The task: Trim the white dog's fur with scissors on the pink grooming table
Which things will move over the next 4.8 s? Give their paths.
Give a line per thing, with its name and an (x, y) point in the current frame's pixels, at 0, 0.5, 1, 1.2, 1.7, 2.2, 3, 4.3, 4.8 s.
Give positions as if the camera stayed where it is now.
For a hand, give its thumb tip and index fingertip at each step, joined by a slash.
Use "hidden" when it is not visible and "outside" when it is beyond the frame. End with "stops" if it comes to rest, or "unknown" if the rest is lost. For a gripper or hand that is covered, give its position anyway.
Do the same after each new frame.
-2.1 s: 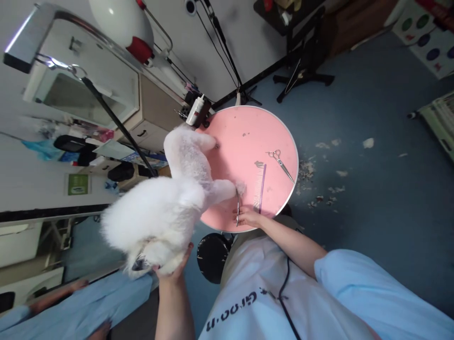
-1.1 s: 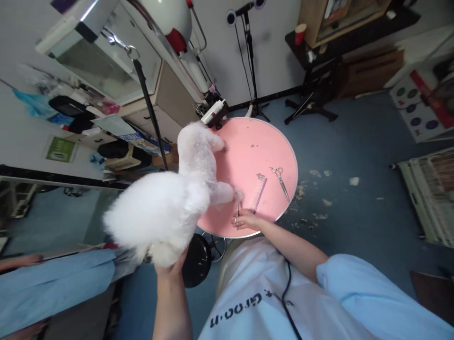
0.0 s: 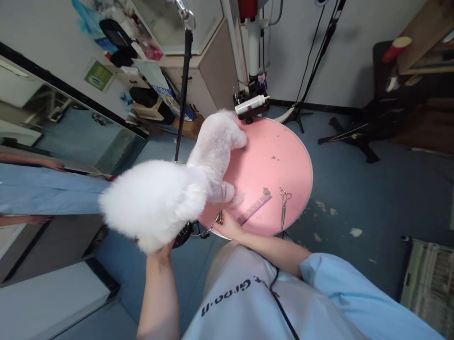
curved silver grooming scissors: (221, 207) (224, 206) (227, 206) (229, 206) (229, 207) (231, 206) (233, 207) (236, 207) (237, 207)
right hand: (213, 224)/(214, 216) (219, 225)/(219, 219) (226, 226)/(226, 220) (230, 225)/(227, 220) (230, 225)/(228, 219) (230, 225)/(230, 219) (230, 225)/(231, 220) (233, 226)/(233, 219) (236, 224)/(234, 218)

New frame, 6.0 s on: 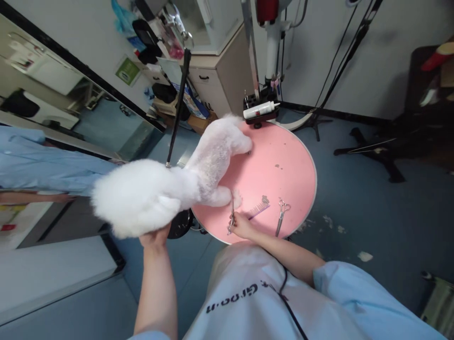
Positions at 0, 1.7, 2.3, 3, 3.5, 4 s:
curved silver grooming scissors: (233, 212) (219, 209) (225, 207) (228, 207) (230, 206) (232, 207)
right hand: (230, 229)/(230, 221) (213, 228)/(214, 223) (226, 226)/(225, 220) (231, 226)/(229, 219) stops

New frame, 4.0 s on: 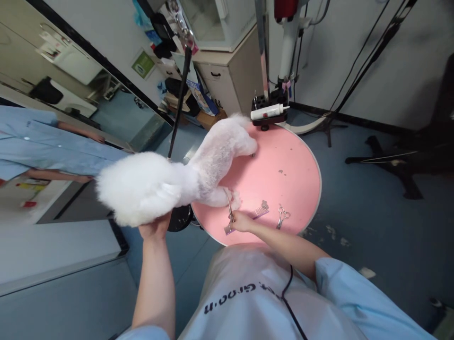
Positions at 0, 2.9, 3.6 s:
curved silver grooming scissors: (231, 209) (243, 215) (258, 224)
purple grooming comb: (252, 216) (252, 216) (241, 219)
right hand: (230, 228)/(230, 221) (240, 228)/(240, 227) (257, 216)/(257, 213)

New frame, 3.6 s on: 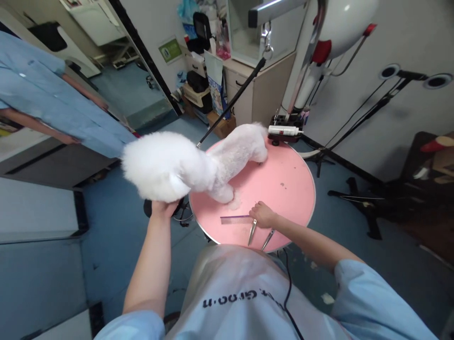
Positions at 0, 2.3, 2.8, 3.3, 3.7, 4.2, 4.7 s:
curved silver grooming scissors: (253, 228) (247, 206) (253, 209) (233, 206) (218, 203) stops
purple grooming comb: (240, 219) (235, 201) (246, 199) (244, 201) stops
right hand: (254, 219)/(254, 217) (237, 205)/(239, 210) (243, 206)/(243, 213) unknown

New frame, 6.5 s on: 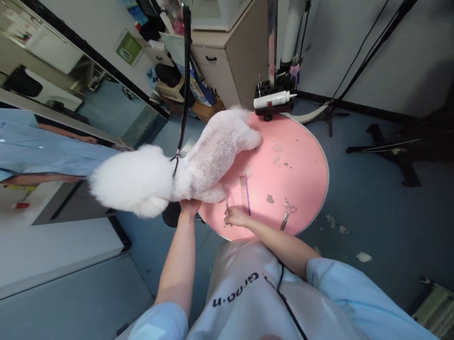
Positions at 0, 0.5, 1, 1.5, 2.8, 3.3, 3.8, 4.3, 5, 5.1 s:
curved silver grooming scissors: (227, 207) (218, 206) (218, 206) (220, 208) (228, 201) (229, 202) (230, 202) (230, 202) (226, 199) (226, 199)
right hand: (224, 223)/(225, 217) (217, 225)/(217, 220) (217, 225)/(217, 221) (220, 226)/(220, 221) (230, 220)/(232, 217) (230, 220)/(231, 216) (231, 219)/(230, 214) (231, 217)/(229, 213) (236, 217)/(232, 213) (235, 217)/(232, 212)

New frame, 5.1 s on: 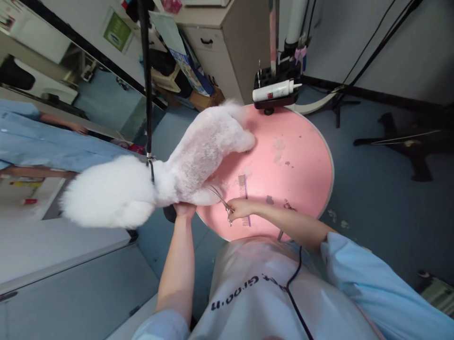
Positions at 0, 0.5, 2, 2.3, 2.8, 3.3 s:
right hand: (232, 220)/(230, 215) (230, 218)/(226, 213) (224, 215)/(226, 212) (221, 216)/(226, 212) (226, 215)/(226, 211) (228, 220)/(225, 216)

